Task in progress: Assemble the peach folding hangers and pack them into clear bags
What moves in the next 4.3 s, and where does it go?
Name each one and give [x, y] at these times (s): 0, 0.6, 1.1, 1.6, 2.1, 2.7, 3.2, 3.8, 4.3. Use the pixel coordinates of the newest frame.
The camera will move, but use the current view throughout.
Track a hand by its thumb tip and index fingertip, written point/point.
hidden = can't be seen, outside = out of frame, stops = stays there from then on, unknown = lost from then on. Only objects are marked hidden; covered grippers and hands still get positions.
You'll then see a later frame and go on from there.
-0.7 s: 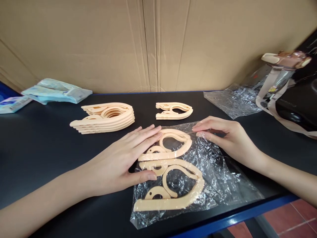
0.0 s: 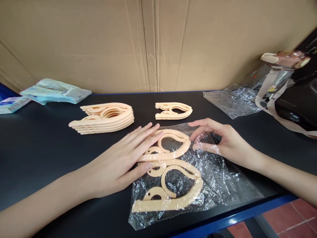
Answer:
peach folding hanger: [173, 110] [173, 110] [173, 110] [173, 110] [172, 109] [236, 121] [228, 164] [229, 159] [199, 177]
left hand: [154, 163]/[164, 134] [156, 168]/[164, 133] [156, 168]/[169, 138] [158, 182]/[171, 144] [159, 184]/[170, 145] [157, 192]/[171, 143] unknown
right hand: [193, 147]/[187, 126] [189, 143]/[185, 127] [188, 143]/[185, 128] [209, 110]/[202, 102] [176, 121]/[167, 97] [238, 132]/[227, 101] [241, 176]/[224, 139] [241, 170]/[221, 132] [220, 193]/[197, 148]

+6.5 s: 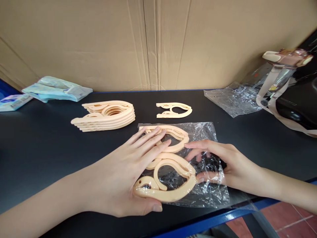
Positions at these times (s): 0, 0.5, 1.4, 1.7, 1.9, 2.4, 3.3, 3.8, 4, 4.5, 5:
peach folding hanger: [166, 138] [164, 136] [165, 130] stops
peach folding hanger: [173, 110] [173, 110] [174, 111] [176, 110] [193, 107] [239, 152] [187, 153] [172, 153] [168, 152] [164, 151] [168, 145]
left hand: [160, 209]/[171, 143] [158, 201]/[168, 140] [153, 161]/[163, 132] [151, 155]/[160, 129] [148, 150]/[159, 130] [148, 143]/[159, 130] [148, 145]/[159, 129] [146, 143]/[160, 127] [147, 144]/[160, 129] stops
right hand: [196, 182]/[184, 147] [195, 175]/[183, 146] [184, 117]/[179, 97] [181, 118]/[176, 96] [198, 113]/[194, 90] [248, 162]/[241, 128] [208, 170]/[197, 132] [196, 166]/[187, 132] [194, 162]/[185, 130] [191, 154]/[182, 127] [202, 150]/[194, 126]

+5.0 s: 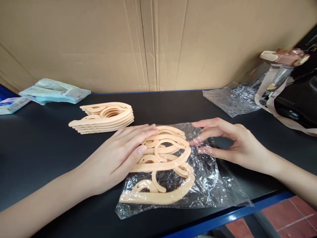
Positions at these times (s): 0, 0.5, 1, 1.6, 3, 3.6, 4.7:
clear plastic bag: [183, 168] [186, 167] [190, 168] [175, 167] [168, 163] [169, 163] [169, 160]
peach folding hanger: [160, 182] [160, 182] [160, 182] [160, 182] [179, 176] [182, 178] [179, 176]
peach folding hanger: [161, 153] [161, 153] [161, 153] [161, 153] [165, 148] [165, 145] [165, 143]
left hand: [144, 147]/[159, 132] [177, 192]/[183, 152] [205, 221]/[197, 173] [193, 204]/[195, 170] [178, 193]/[181, 197] [185, 189]/[188, 162] [183, 186]/[186, 162]
right hand: [201, 151]/[192, 127] [211, 121]/[207, 120] [208, 122]/[207, 122] [175, 122]/[178, 124] [175, 127]/[175, 129] [172, 141]/[176, 129] [173, 138]/[175, 128]

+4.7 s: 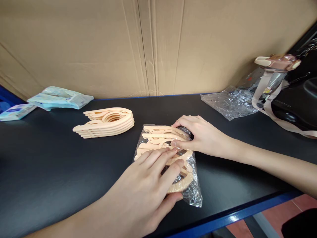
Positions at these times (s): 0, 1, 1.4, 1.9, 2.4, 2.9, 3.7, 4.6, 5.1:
clear plastic bag: [167, 163] [166, 102] [164, 104] stops
peach folding hanger: [164, 132] [163, 96] stops
peach folding hanger: [177, 178] [168, 110] [162, 111] stops
peach folding hanger: [164, 146] [163, 101] stops
clear plastic bag: [229, 103] [231, 99] [224, 126] [198, 168] [184, 163] [185, 176] [186, 177] [182, 171] [176, 179]
left hand: [181, 189]/[184, 164] [179, 117]/[175, 104] [191, 158]/[188, 129] [165, 163]/[162, 151] [153, 174]/[156, 137] [160, 180]/[161, 137] [160, 176]/[161, 136] [150, 158]/[150, 128] [142, 145]/[147, 127]
right hand: [172, 142]/[174, 132] [213, 107]/[216, 102] [217, 127]/[229, 139] [220, 159]/[219, 160] [211, 159]/[188, 139] [194, 192]/[168, 163] [198, 208]/[164, 161] [221, 154]/[216, 153] [201, 134]/[195, 131]

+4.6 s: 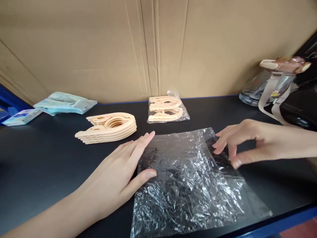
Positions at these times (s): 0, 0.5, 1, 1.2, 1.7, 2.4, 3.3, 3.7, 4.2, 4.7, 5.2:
clear plastic bag: [188, 182] [182, 191] [182, 191] [182, 191] [182, 191] [182, 191] [187, 188] [193, 183] [192, 180] stops
peach folding hanger: [107, 123] [107, 123] [108, 123] [107, 123] [123, 117] [199, 155] [227, 148] [210, 147] [201, 149] [178, 147] [172, 148]
left hand: [153, 167]/[154, 134] [145, 152]/[150, 133] [101, 128]/[100, 109] [104, 129]/[102, 109] [120, 128]/[111, 99] [187, 174]/[185, 124] [145, 161]/[156, 143] [148, 164]/[155, 139] [145, 170]/[154, 141] [145, 168]/[151, 135] [145, 168]/[150, 135]
right hand: [230, 164]/[224, 163] [208, 141]/[201, 138] [215, 137]/[206, 137] [213, 137]/[205, 136] [212, 138]/[205, 130] [202, 167]/[191, 133] [230, 162]/[204, 131] [213, 164]/[194, 131] [218, 156]/[202, 127] [196, 152]/[191, 120] [197, 150]/[190, 125]

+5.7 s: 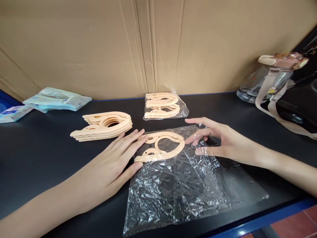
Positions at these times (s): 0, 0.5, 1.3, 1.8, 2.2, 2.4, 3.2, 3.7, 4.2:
peach folding hanger: [103, 123] [103, 123] [103, 123] [112, 115] [176, 156] [182, 164] [234, 154] [204, 169] [191, 177]
left hand: [142, 164]/[150, 136] [140, 168]/[158, 149] [96, 133]/[96, 106] [106, 126]/[97, 92] [153, 169]/[160, 129] [160, 179]/[172, 140] [141, 160]/[158, 147] stops
right hand: [195, 152]/[184, 123] [203, 132]/[191, 118] [203, 130]/[196, 116] [205, 130]/[197, 114] [193, 174]/[182, 149] [193, 180]/[177, 163] [244, 159]/[216, 131] [223, 180]/[192, 147] [217, 185]/[188, 141]

